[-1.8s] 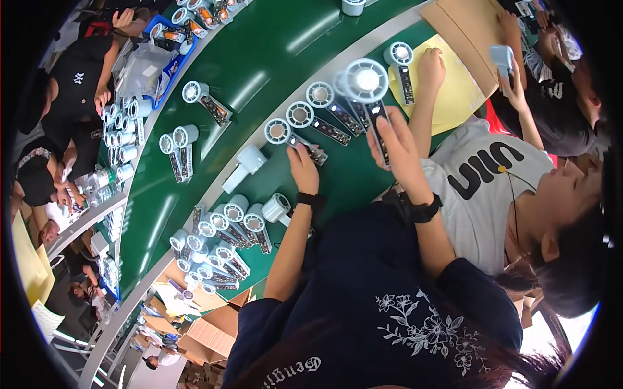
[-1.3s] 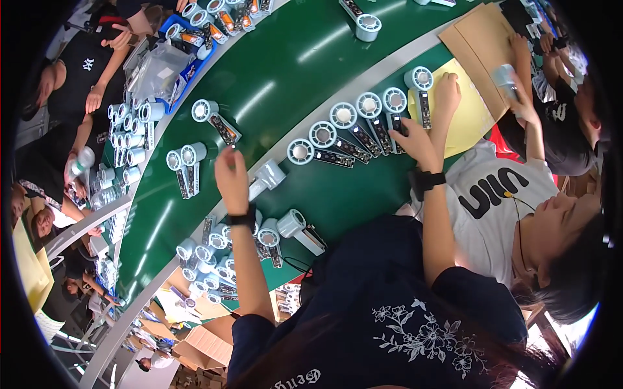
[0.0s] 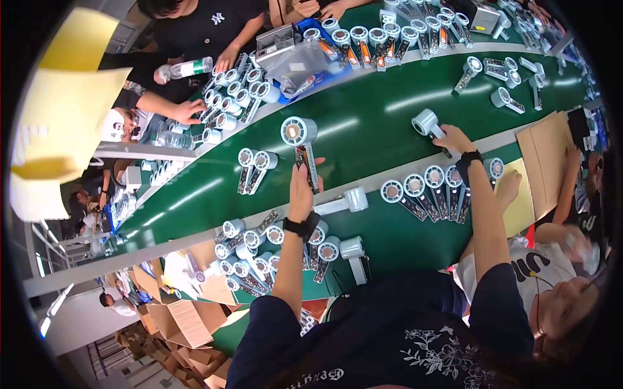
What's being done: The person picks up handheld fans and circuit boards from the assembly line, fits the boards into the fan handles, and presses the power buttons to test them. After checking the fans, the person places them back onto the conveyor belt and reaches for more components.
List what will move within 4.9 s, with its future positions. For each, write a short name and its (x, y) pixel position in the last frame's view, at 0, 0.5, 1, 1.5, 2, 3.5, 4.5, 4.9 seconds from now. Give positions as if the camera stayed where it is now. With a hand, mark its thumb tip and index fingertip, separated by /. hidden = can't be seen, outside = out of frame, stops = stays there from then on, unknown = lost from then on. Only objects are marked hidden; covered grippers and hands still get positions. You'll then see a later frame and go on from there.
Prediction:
light blue handheld fan with orange battery: (303, 147) (306, 234) (351, 280) (355, 298) (360, 298) (359, 297) (355, 294) (350, 292)
light blue handheld fan with exposed board: (430, 128) (426, 175) (435, 252) (431, 277) (411, 287) (408, 293) (410, 296) (405, 298)
left hand: (302, 164)/(313, 159) (313, 248)/(318, 228) (349, 291)/(353, 268) (353, 308)/(360, 285) (358, 311)/(362, 288) (351, 316)/(358, 287) (352, 315)/(359, 289) (347, 312)/(356, 288)
right hand: (433, 138)/(439, 131) (427, 208)/(407, 189) (424, 281)/(412, 259) (412, 309)/(407, 282) (396, 318)/(393, 293) (395, 327)/(389, 297) (396, 328)/(392, 298) (391, 330)/(388, 304)

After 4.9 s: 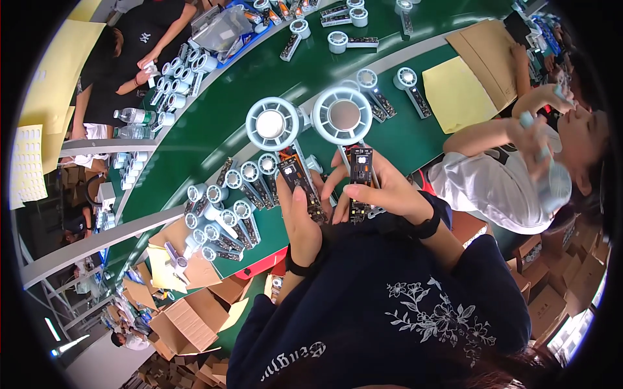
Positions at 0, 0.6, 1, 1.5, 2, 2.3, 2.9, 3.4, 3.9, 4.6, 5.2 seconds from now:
light blue handheld fan with orange battery: (285, 152) (297, 151) (305, 149) (306, 120) (327, 139) (333, 142) (340, 128) stops
light blue handheld fan with exposed board: (350, 144) (357, 142) (365, 140) (397, 100) (399, 104) (398, 103) (393, 94) (393, 94) (393, 94) (393, 94) hidden
light blue handheld fan with exposed board: (295, 37) (295, 37) (295, 37) (295, 37) (295, 37) (295, 37) (295, 37) (240, 59) (286, 32) (248, 92) (248, 256)
light blue handheld fan with exposed board: (404, 15) (404, 15) (404, 15) (404, 15) (404, 15) (404, 15) (404, 15) (308, 7) outside (272, 37) (245, 130)
light blue handheld fan with exposed board: (349, 42) (349, 42) (349, 42) (349, 42) (349, 42) (349, 42) (349, 42) (349, 42) (349, 42) (230, 86) (271, 270)
light blue handheld fan with labelled handle: hidden hidden hidden hidden hidden hidden (338, 5) (338, 5) (338, 5) (323, 43) (275, 71)
left hand: (295, 186)/(302, 166) (301, 180)/(302, 160) (310, 175)/(305, 154) (309, 138)/(313, 132) (330, 149)/(340, 155) (340, 150)/(345, 151) (328, 146)/(326, 145) (238, 95)/(226, 93) (278, 103)/(275, 94) (266, 127)/(261, 118) (279, 258)/(271, 254)
right hand: (350, 187)/(338, 163) (360, 168)/(340, 151) (368, 164)/(349, 154) (396, 116)/(384, 115) (401, 111)/(398, 118) (402, 113)/(398, 119) (382, 77)/(385, 71) (350, 49)/(360, 44) (347, 47)/(342, 39) (314, 49)/(315, 37) (307, 64)/(307, 95)

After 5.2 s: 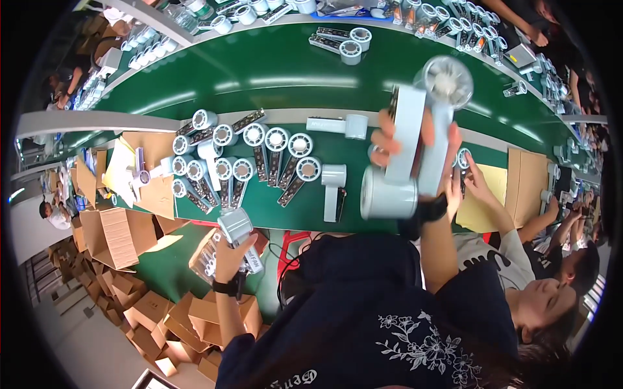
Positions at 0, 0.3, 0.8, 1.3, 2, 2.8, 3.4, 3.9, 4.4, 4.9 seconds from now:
light blue handheld fan with exposed board: (237, 233) (241, 240) (247, 231) (194, 210) (157, 182) (158, 182) (158, 182) hidden hidden hidden
light blue handheld fan with exposed board: (396, 161) (363, 225) (361, 250) (361, 159) (297, 181) hidden hidden hidden hidden hidden
light blue handheld fan with exposed board: (249, 255) (255, 264) (261, 257) (212, 231) (176, 199) (169, 196) stops
light blue handheld fan with labelled handle: (442, 112) (385, 175) (392, 208) (361, 187) (291, 211) (240, 227) (268, 214) stops
light blue handheld fan with exposed board: (301, 179) (301, 179) (301, 179) (301, 179) (301, 179) (301, 179) (350, 153) (368, 163) stops
left hand: (254, 237)/(247, 227) (257, 241)/(253, 234) (266, 233)/(264, 225) (206, 207)/(207, 208) (162, 181)/(153, 180) (240, 204)/(260, 205) (253, 205)/(261, 210) (257, 209)/(261, 219) (263, 216)/(260, 219) (377, 154)/(367, 142)
right hand: (458, 127)/(432, 147) (413, 173)/(393, 202) (420, 208)/(394, 233) (347, 171)/(355, 168) (294, 202)/(303, 184) (266, 223)/(265, 209) (350, 171)/(362, 164) (374, 152)/(383, 124) (375, 177)/(396, 162) (372, 190)/(373, 194)

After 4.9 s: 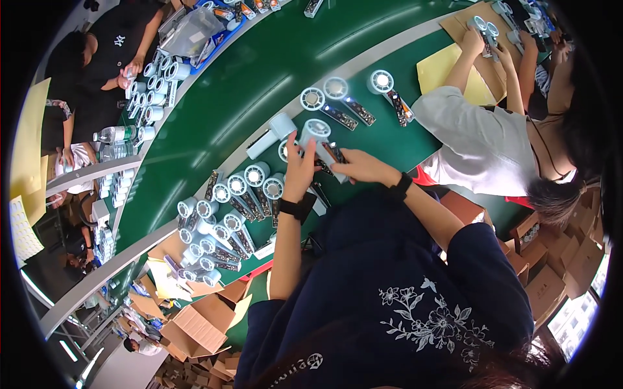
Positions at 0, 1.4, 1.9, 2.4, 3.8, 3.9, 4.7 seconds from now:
light blue handheld fan with exposed board: (325, 107) (336, 113) (375, 96) (369, 96) hidden hidden hidden
light blue handheld fan with orange battery: (324, 146) (154, 247) stops
light blue handheld fan with labelled handle: (272, 134) (272, 134) (272, 134) (272, 134) (275, 125) (275, 120) (314, 100)
light blue handheld fan with exposed board: hidden (292, 3) (292, 3) (271, 19) (438, 144) (439, 146) (427, 172)
light blue handheld fan with orange battery: (389, 94) (386, 94) (405, 85) stops
light blue handheld fan with exposed board: (347, 98) (347, 98) (383, 78) (379, 80) hidden hidden hidden
left hand: (310, 140)/(301, 134) (325, 118)/(323, 79) (366, 99)/(363, 62) (273, 52)/(260, 45) (266, 144)/(260, 128) (266, 142)/(260, 126) (315, 125)/(308, 124)
right hand: (331, 169)/(341, 169) (385, 104)/(399, 88) (402, 94)/(416, 83) (380, 134)/(376, 126) (399, 153)/(391, 146) (396, 155)/(389, 146) (390, 171)/(373, 145)

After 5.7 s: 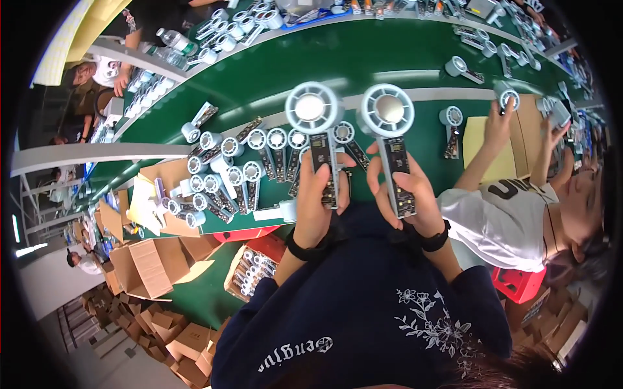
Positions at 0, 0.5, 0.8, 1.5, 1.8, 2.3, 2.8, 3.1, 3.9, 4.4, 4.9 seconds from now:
light blue handheld fan with labelled handle: (317, 134) (338, 136) (343, 140) (346, 142) (345, 141) (354, 146) (350, 150) (350, 151) (352, 153) (362, 145) (384, 130)
light blue handheld fan with exposed board: (391, 138) (400, 140) (399, 140) (397, 140) (395, 139) (401, 142) (395, 147) (394, 146) (392, 151) (396, 146) (413, 136)
left hand: (326, 163)/(332, 145) (339, 167)/(346, 147) (341, 173)/(351, 154) (345, 171)/(358, 161) (344, 171)/(357, 163) (354, 173)/(359, 150) (347, 177)/(354, 150) (353, 180)/(354, 153) (350, 169)/(353, 147) (358, 161)/(360, 138) (375, 150)/(380, 138)
right hand: (403, 167)/(372, 148) (401, 171)/(374, 149) (398, 172)/(374, 146) (395, 173)/(375, 145) (390, 171)/(375, 141) (398, 173)/(383, 136) (392, 177)/(381, 139) (393, 177)/(376, 146) (388, 168)/(381, 136) (391, 162)/(389, 128) (405, 152)/(404, 121)

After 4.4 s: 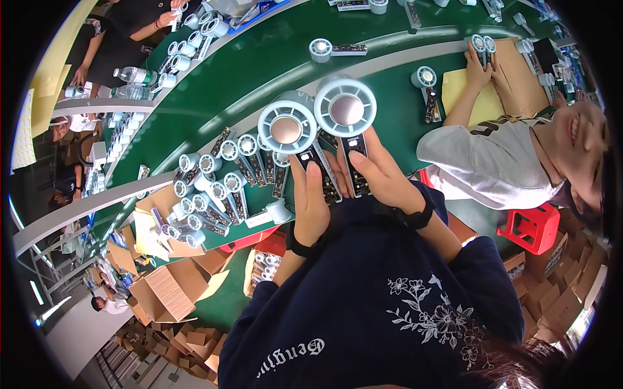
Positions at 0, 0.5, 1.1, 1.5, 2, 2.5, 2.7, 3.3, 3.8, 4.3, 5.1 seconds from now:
light blue handheld fan with labelled handle: (301, 149) (325, 122) (389, 102) stops
light blue handheld fan with exposed board: (351, 133) (369, 117) (409, 100) (417, 100) stops
light blue handheld fan with exposed board: (334, 50) (334, 50) (334, 50) (334, 50) (334, 50) (284, 36) (278, 23) (283, 107) (290, 131) (284, 138) (299, 138)
light blue handheld fan with exposed board: (411, 12) (411, 12) (411, 12) (411, 12) (411, 12) outside outside (347, 44) (343, 92) (339, 109) (354, 110)
left hand: (311, 162)/(313, 133) (329, 143)/(336, 126) (381, 105)/(388, 118) (375, 105)/(376, 104) (287, 65)/(290, 74) (281, 84)/(275, 103) (284, 83)/(284, 89) (294, 138)/(297, 123) (298, 160)/(310, 144) (292, 168)/(306, 149) (319, 171)/(320, 142)
right hand: (351, 152)/(344, 113) (365, 136)/(359, 100) (399, 108)/(400, 111) (382, 79)/(382, 40) (368, 21)/(366, 23) (353, 35)/(366, 31) (348, 34)/(352, 35) (375, 91)/(351, 82) (372, 134)/(352, 115) (360, 147)/(344, 119) (362, 151)/(350, 119)

